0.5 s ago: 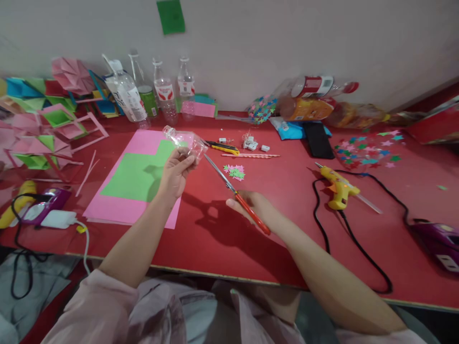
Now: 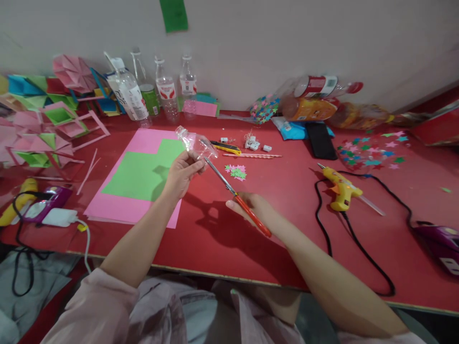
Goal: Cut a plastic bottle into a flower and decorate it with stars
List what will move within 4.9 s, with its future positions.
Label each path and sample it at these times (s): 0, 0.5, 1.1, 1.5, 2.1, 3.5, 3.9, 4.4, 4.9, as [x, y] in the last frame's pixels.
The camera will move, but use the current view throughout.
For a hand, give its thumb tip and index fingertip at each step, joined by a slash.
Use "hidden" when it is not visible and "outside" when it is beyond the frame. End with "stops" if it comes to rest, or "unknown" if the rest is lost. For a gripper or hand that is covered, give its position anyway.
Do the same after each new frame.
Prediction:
clear cut plastic bottle top: [198, 146] [198, 147] [209, 153] [208, 153] [211, 156] [197, 149] [195, 149] [201, 151] [196, 152]
left hand: [205, 162]/[197, 161] [205, 162]/[197, 160] [214, 169]/[205, 167] [214, 169]/[205, 167] [218, 175]/[211, 172] [199, 161]/[200, 171] [198, 163]/[199, 172] [201, 167]/[203, 175] [199, 168]/[205, 173]

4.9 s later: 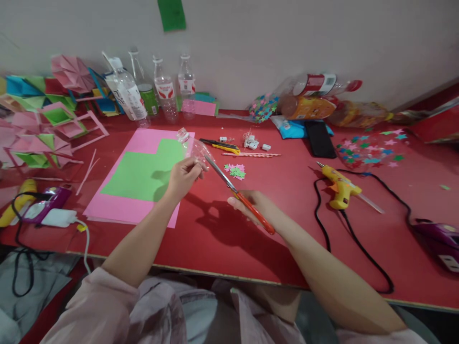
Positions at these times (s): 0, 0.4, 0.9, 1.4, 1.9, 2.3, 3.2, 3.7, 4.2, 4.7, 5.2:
clear cut plastic bottle top: [194, 151] [201, 155] [201, 152] [200, 152] [209, 160] [211, 160] [212, 161] [212, 161] [196, 151] [194, 146] [195, 147]
left hand: [198, 167]/[204, 172] [205, 171]/[208, 179] [204, 168]/[205, 176] [203, 169]/[203, 177] [211, 176]/[206, 185] [212, 177]/[208, 186] [216, 181]/[208, 188] [217, 180]/[212, 189] [203, 160]/[203, 166] [197, 154]/[197, 162] [199, 155]/[198, 164]

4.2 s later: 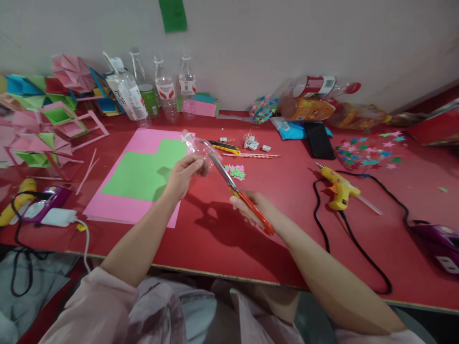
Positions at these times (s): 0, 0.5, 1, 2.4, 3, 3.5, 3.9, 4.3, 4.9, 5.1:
clear cut plastic bottle top: [197, 151] [194, 146] [196, 147] [202, 152] [209, 157] [208, 157] [209, 159] [209, 158] [211, 151] [202, 161]
left hand: [204, 160]/[204, 167] [198, 155]/[198, 162] [199, 156]/[199, 164] [206, 161]/[203, 171] [211, 168]/[207, 177] [211, 167]/[206, 176] [215, 172]/[209, 181] [216, 171]/[209, 181] [180, 146]/[179, 165] [176, 142]/[187, 145]

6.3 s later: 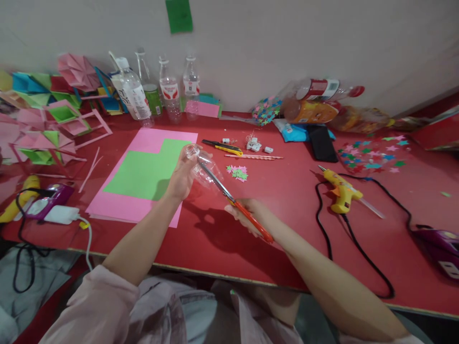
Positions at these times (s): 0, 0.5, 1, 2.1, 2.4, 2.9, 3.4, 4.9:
clear cut plastic bottle top: [203, 166] [206, 168] [204, 167] [190, 158] [191, 142] [189, 138] [202, 140] [222, 157]
red and yellow handled scissors: [237, 204] [238, 204] [236, 202] [250, 182] [238, 189] [220, 194] [220, 195] [230, 197]
left hand: [197, 153]/[197, 149] [199, 156]/[201, 151] [199, 154]/[199, 151] [173, 141]/[181, 142] [175, 143]/[178, 142] [180, 145]/[185, 149] [196, 153]/[193, 155] [221, 175]/[210, 164]
right hand: [222, 210]/[239, 217] [222, 209]/[239, 218] [220, 207]/[239, 215] [233, 189]/[242, 191] [233, 192]/[240, 195] [221, 200]/[225, 191] [221, 199]/[224, 192] [243, 155]/[233, 144]

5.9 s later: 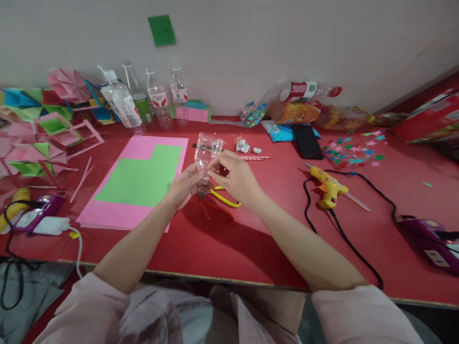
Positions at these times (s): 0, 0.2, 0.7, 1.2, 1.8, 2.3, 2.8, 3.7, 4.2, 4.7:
right hand: [210, 170]/[210, 172] [211, 170]/[211, 174] [208, 172]/[208, 179] [206, 174]/[205, 178] [228, 154]/[221, 145] [228, 152]/[232, 155] [224, 155]/[227, 160] [221, 154]/[224, 159] [213, 165]/[209, 168] [212, 167]/[212, 172]

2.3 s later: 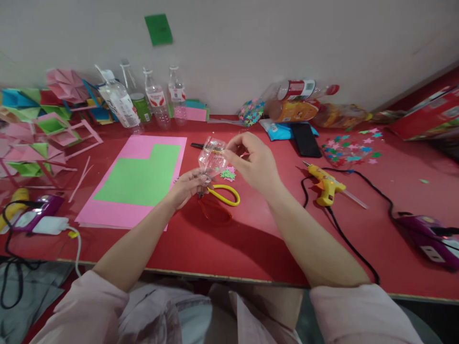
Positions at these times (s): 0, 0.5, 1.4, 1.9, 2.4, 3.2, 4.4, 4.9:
clear cut plastic bottle top: [213, 159] [212, 159] [210, 157] [207, 156] [207, 154] [210, 155] [207, 153] [204, 154]
left hand: [208, 177]/[212, 170] [209, 177]/[211, 171] [206, 170]/[206, 172] [205, 169]/[204, 171] [205, 170]/[205, 169] [205, 173]/[206, 168] [206, 172]/[204, 167] [203, 168]/[203, 168]
right hand: [225, 151]/[229, 153] [221, 154]/[225, 159] [218, 152]/[222, 157] [210, 164]/[207, 167] [210, 166]/[210, 170] [218, 156]/[226, 145] [214, 160]/[213, 164] [207, 169]/[204, 176]

